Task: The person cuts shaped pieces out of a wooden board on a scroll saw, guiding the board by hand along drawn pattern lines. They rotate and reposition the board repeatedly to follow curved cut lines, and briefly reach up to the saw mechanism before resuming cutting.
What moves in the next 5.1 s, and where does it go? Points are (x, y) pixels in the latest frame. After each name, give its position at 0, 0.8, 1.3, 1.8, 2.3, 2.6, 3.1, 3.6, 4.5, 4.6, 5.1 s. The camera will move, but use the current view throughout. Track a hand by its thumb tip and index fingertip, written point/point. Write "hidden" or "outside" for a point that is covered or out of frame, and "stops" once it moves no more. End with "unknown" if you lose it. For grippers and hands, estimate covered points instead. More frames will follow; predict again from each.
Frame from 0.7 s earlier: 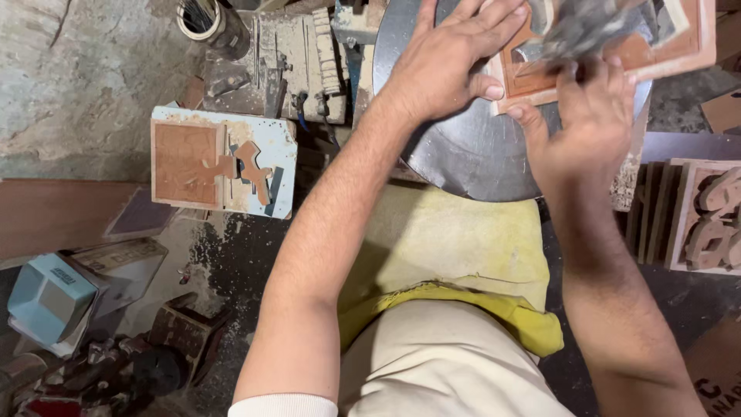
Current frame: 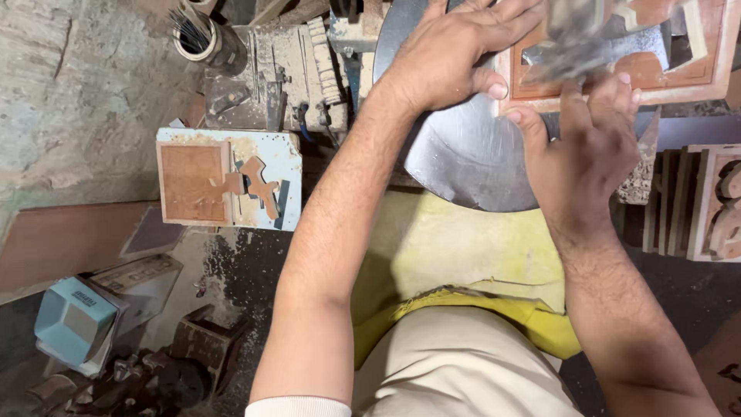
wooden board with shaped cutouts: (619, 25) (623, 17) (620, 13) (633, 36) (597, 134) (584, 154) (586, 151) (589, 141) (597, 134) (599, 131) (585, 151)
left hand: (499, 98)/(538, 10) (499, 78)/(501, 16) (491, 78)/(502, 10) (491, 67)/(506, 4) (500, 56)/outside (510, 47)/outside (517, 39)/outside (515, 34)/outside (511, 52)/outside stops
right hand: (512, 130)/(568, 95) (512, 112)/(572, 74) (704, 60)/(671, 75) (677, 124)/(654, 136) (533, 237)/(526, 228) (502, 239)/(490, 239) (505, 236)/(496, 231) (514, 229)/(501, 226) (537, 236)/(528, 224) (544, 236)/(536, 221) (512, 244)/(507, 255)

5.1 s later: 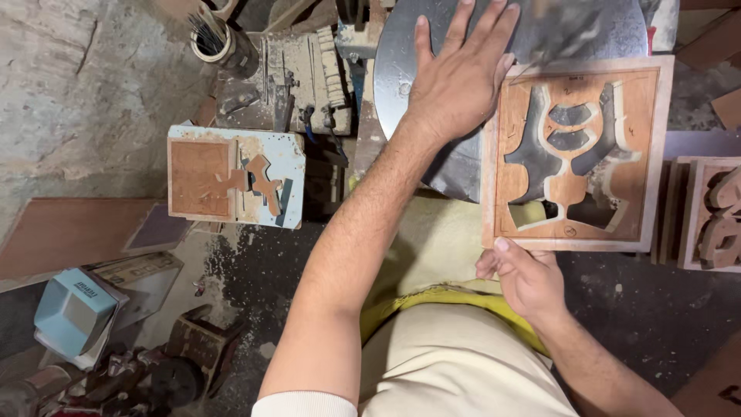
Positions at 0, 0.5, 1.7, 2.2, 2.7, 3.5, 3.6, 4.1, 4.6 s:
wooden board with shaped cutouts: (574, 154) (621, 71) (514, 49) (449, 66) (453, 41) (471, 37) (472, 37) (469, 38) (448, 42)
left hand: (505, 58)/(510, 7) (497, 72)/(512, 22) (464, 145)/(444, 99) (470, 150)/(444, 103) (477, 127)/(468, 65) (468, 114)/(471, 44) (467, 112)/(473, 42) (470, 109)/(470, 39) (476, 118)/(459, 55)
right hand: (505, 245)/(500, 255) (651, 176)/(631, 185) (641, 76)/(639, 49) (525, 149)/(536, 138) (507, 127)/(534, 68) (496, 122)/(530, 72) (494, 122)/(532, 70) (500, 118)/(535, 71) (513, 116)/(529, 73)

